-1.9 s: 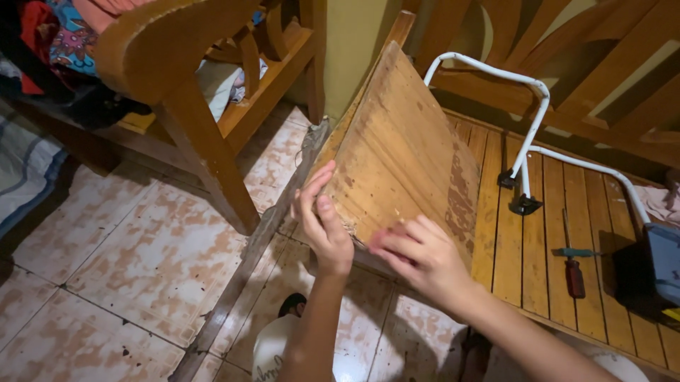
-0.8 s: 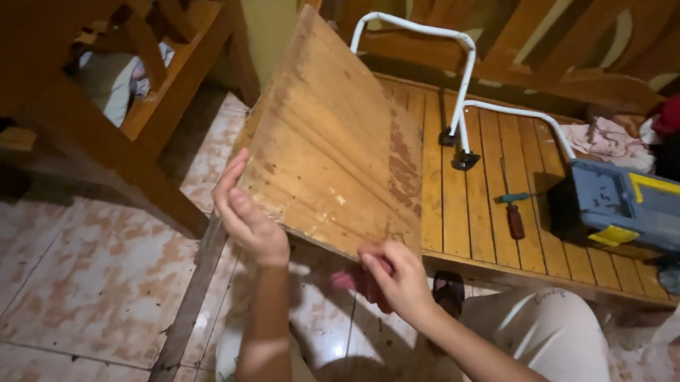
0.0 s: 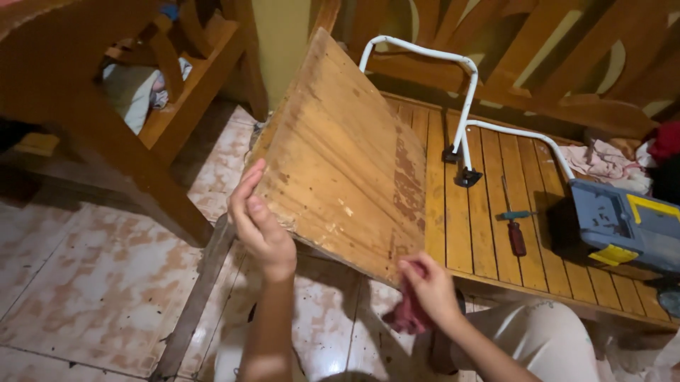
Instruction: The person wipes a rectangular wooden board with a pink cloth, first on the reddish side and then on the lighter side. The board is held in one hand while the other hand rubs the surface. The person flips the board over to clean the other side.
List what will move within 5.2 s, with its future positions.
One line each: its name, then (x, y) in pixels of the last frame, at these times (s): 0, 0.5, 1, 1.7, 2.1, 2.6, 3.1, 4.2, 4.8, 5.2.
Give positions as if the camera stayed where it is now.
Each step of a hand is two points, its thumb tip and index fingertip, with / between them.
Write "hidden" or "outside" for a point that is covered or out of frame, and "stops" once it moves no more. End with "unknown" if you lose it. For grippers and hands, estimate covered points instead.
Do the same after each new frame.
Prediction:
rectangular wooden board: (342, 164) (343, 168) (340, 164) (339, 164) (340, 165) (333, 161) (329, 166) (328, 176) (331, 172) (335, 169)
pink cloth: (409, 308) (422, 308) (416, 294) (362, 260) (364, 263) (374, 232) (347, 224) (333, 190) (311, 174) (310, 159)
left hand: (254, 198)/(255, 175) (256, 196)/(256, 171) (256, 195)/(258, 171) (256, 193)/(258, 168) (255, 192)/(259, 168) (254, 194)/(254, 171) (252, 192)/(255, 169) (253, 198)/(250, 171) (269, 195)/(251, 170) (268, 195)/(251, 171)
right hand: (402, 265)/(402, 263) (424, 264)/(421, 264) (383, 241)/(389, 243) (345, 223)/(343, 220) (346, 220)/(343, 217) (338, 189)/(338, 194) (319, 187)/(317, 181) (280, 143)/(277, 134) (292, 153)/(290, 146) (293, 147)/(294, 141)

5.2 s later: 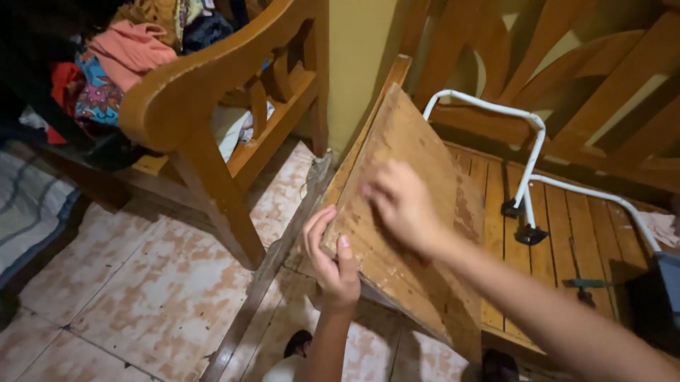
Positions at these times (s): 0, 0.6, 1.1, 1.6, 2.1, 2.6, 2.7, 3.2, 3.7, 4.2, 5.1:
pink cloth: (382, 204) (417, 235) (425, 241) (422, 231) (423, 228) (417, 219) (414, 223) (443, 211) (462, 238) (463, 248) (436, 269)
right hand: (368, 190)/(370, 185) (399, 225)/(399, 217) (405, 218)/(407, 214) (391, 187)/(393, 183) (397, 184)/(398, 180) (399, 178)/(398, 174) (395, 178)/(398, 175) (379, 172)/(381, 167) (398, 208)/(399, 203) (403, 217)/(403, 214) (415, 224)/(417, 223)

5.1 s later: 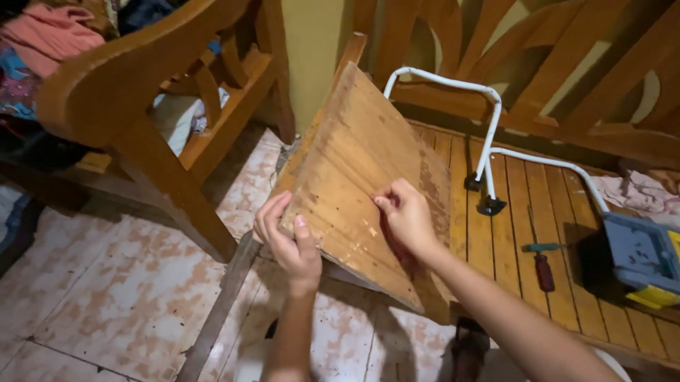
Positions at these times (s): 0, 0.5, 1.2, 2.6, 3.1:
pink cloth: (397, 244) (408, 231) (410, 243) (444, 256) (423, 239)
right hand: (375, 202)/(377, 200) (385, 179)/(386, 177) (388, 192)/(392, 192) (439, 208)/(439, 202) (429, 260)/(427, 239)

